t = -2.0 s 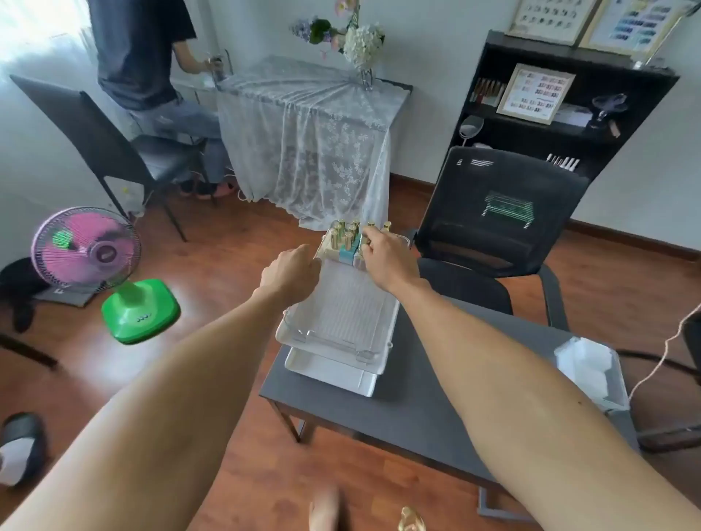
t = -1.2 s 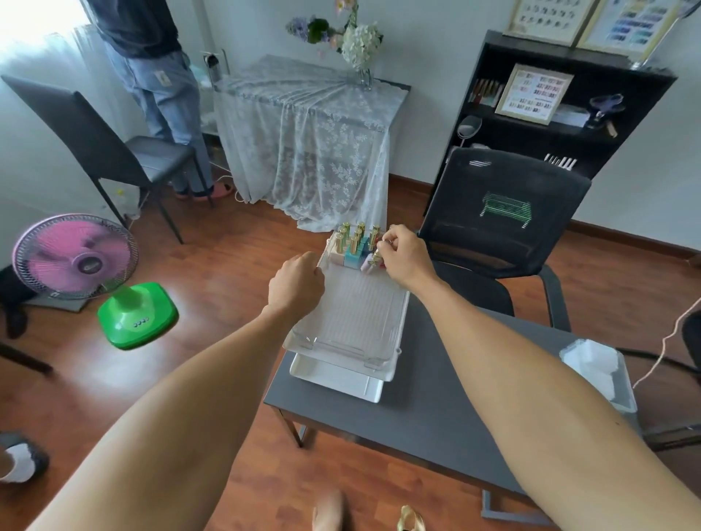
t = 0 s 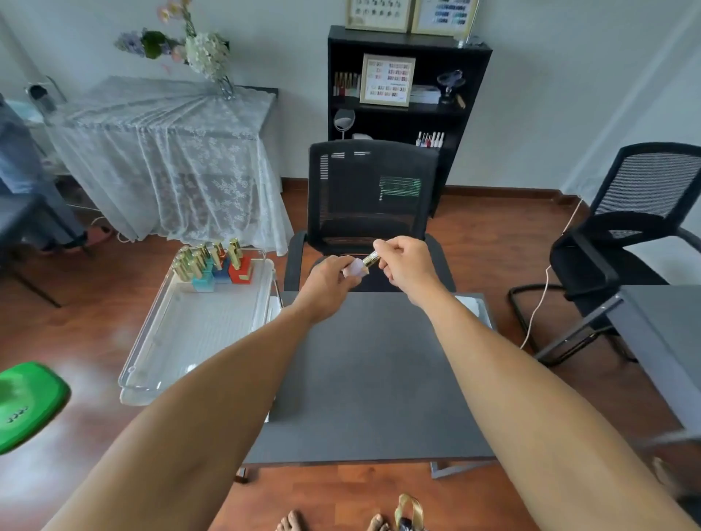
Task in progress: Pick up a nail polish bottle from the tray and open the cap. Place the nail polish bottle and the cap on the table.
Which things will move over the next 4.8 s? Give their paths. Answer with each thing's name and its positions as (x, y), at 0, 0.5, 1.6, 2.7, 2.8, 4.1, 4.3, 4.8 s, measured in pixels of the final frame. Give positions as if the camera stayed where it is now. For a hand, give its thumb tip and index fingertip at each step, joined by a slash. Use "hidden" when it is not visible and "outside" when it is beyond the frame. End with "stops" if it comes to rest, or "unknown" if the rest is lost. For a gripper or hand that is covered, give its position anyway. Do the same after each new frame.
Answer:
lilac nail polish bottle: (355, 269) (349, 262) (346, 260) (339, 259) (340, 258) (345, 256) (345, 260) (357, 284)
gold nail polish cap with brush: (371, 259) (368, 253) (365, 253) (377, 234) (377, 233) (380, 232) (386, 230) (391, 290)
left hand: (361, 272)/(362, 272) (353, 263)/(355, 262) (348, 266)/(349, 255) (343, 267)/(341, 255) (345, 266)/(342, 254) (350, 265)/(348, 251) (351, 265)/(345, 256) (363, 281)/(359, 286)
right hand: (379, 243)/(378, 257) (375, 236)/(379, 252) (368, 240)/(370, 250) (382, 216)/(390, 246) (381, 214)/(388, 245) (384, 213)/(391, 244) (392, 228)/(390, 236) (389, 296)/(390, 288)

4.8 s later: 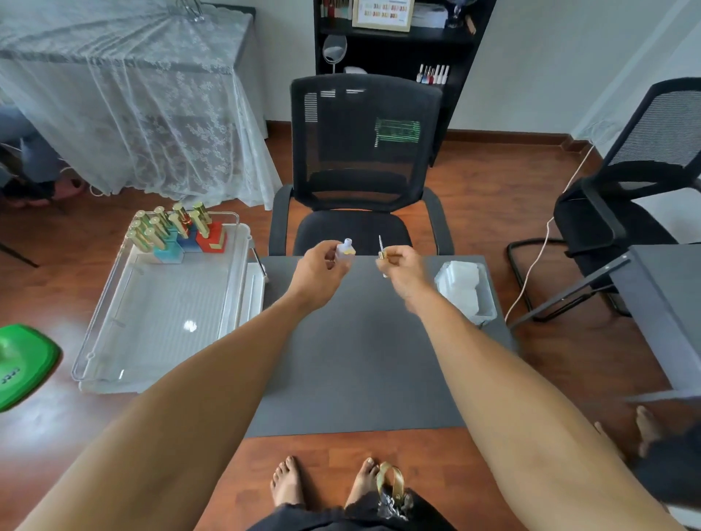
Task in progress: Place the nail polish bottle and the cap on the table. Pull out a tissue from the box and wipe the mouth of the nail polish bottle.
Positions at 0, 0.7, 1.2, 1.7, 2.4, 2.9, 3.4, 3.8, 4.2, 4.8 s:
lilac nail polish bottle: (344, 252) (354, 283) (363, 282) (378, 278) (381, 280) (383, 279) (384, 272) (381, 276) (383, 272) (371, 240)
gold nail polish cap with brush: (383, 257) (388, 296) stops
white square tissue: hidden hidden hidden hidden hidden hidden hidden (467, 271) (478, 255) (419, 212)
left hand: (351, 249)/(347, 254) (358, 286)/(355, 284) (367, 287)/(364, 283) (381, 282)/(378, 275) (386, 281)/(382, 276) (387, 281)/(383, 275) (387, 274)/(385, 269) (384, 279)/(382, 272) (387, 275)/(384, 268) (377, 241)/(373, 239)
right hand: (381, 263)/(383, 254) (386, 307)/(386, 298) (403, 304)/(402, 290) (479, 283)/(472, 274) (476, 278)/(468, 283) (485, 276)/(476, 279) (482, 271)/(473, 276) (476, 284)/(472, 288) (500, 260)/(486, 263) (430, 210)/(427, 209)

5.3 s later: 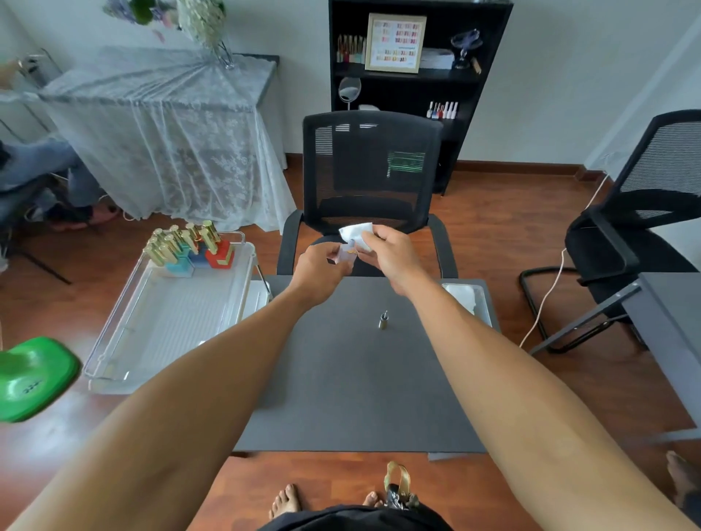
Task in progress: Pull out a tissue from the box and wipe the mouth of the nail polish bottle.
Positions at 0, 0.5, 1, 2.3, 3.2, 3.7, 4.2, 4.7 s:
lilac nail polish bottle: (345, 255) (342, 254) (343, 245) (343, 249) (339, 252) (346, 243) (336, 243) (340, 236)
white square tissue: (356, 233) (352, 238) (355, 231) (357, 237) (354, 244) (369, 226) (378, 232) (373, 220)
left hand: (353, 253)/(352, 257) (343, 256)/(342, 271) (349, 233)/(341, 249) (347, 253)/(342, 264) (347, 257)/(338, 258) (354, 252)/(342, 243) (343, 249)/(333, 246) (345, 246)/(335, 234)
right hand: (365, 237)/(352, 237) (365, 243)/(369, 259) (370, 233)/(373, 251) (369, 235)/(367, 253) (368, 243)/(368, 261) (385, 230)/(381, 245) (395, 241)/(390, 251) (389, 229)/(380, 241)

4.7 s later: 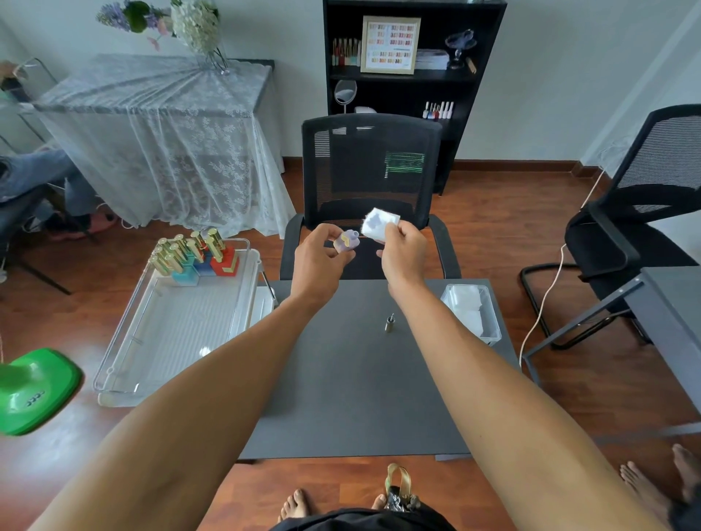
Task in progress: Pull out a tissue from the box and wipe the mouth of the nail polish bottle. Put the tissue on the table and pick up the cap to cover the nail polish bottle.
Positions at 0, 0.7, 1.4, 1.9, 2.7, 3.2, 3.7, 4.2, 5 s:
lilac nail polish bottle: (346, 241) (341, 248) (343, 268) (335, 311) (345, 329) (340, 316) (333, 295) stops
gold nail polish cap with brush: (389, 324) (389, 324) (389, 324) (389, 324) (389, 321) (386, 302) (380, 270) (370, 274) (359, 277)
white square tissue: (379, 224) (379, 231) (376, 262) (364, 341) (367, 355) stops
left hand: (351, 251)/(342, 239) (348, 252)/(338, 252) (350, 271)/(339, 267) (342, 310)/(334, 308) (352, 330)/(346, 326) (346, 323)/(344, 313) (343, 298)/(339, 289) (341, 296)/(341, 284) (345, 294)/(344, 282)
right hand: (395, 233)/(386, 245) (393, 243)/(388, 256) (389, 267)/(383, 264) (378, 349)/(376, 344) (385, 332)/(388, 321) (385, 316)/(386, 313) (395, 275)/(390, 271) (383, 266)/(379, 273) (373, 269)/(369, 273)

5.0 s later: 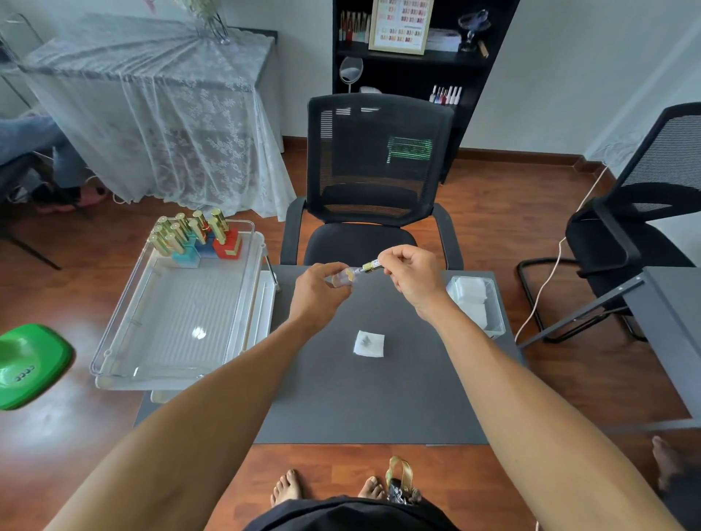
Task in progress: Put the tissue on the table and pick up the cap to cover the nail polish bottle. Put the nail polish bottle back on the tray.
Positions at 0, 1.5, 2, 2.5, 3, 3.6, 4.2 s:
lilac nail polish bottle: (342, 278) (339, 282) (339, 282) (341, 286) (331, 274) (226, 241) (193, 259)
gold nail polish cap with brush: (370, 266) (368, 274) (366, 274) (367, 280) (354, 263) (246, 228) (197, 246)
left hand: (352, 282)/(352, 270) (348, 287)/(348, 275) (348, 288)/(348, 276) (351, 289)/(348, 278) (341, 276)/(336, 265) (196, 252)/(193, 241) (118, 285)/(128, 293)
right hand: (383, 259)/(379, 262) (381, 276)/(379, 270) (377, 274)/(377, 268) (379, 266)/(391, 291) (365, 246)/(367, 261) (265, 214)/(260, 227) (204, 234)/(208, 241)

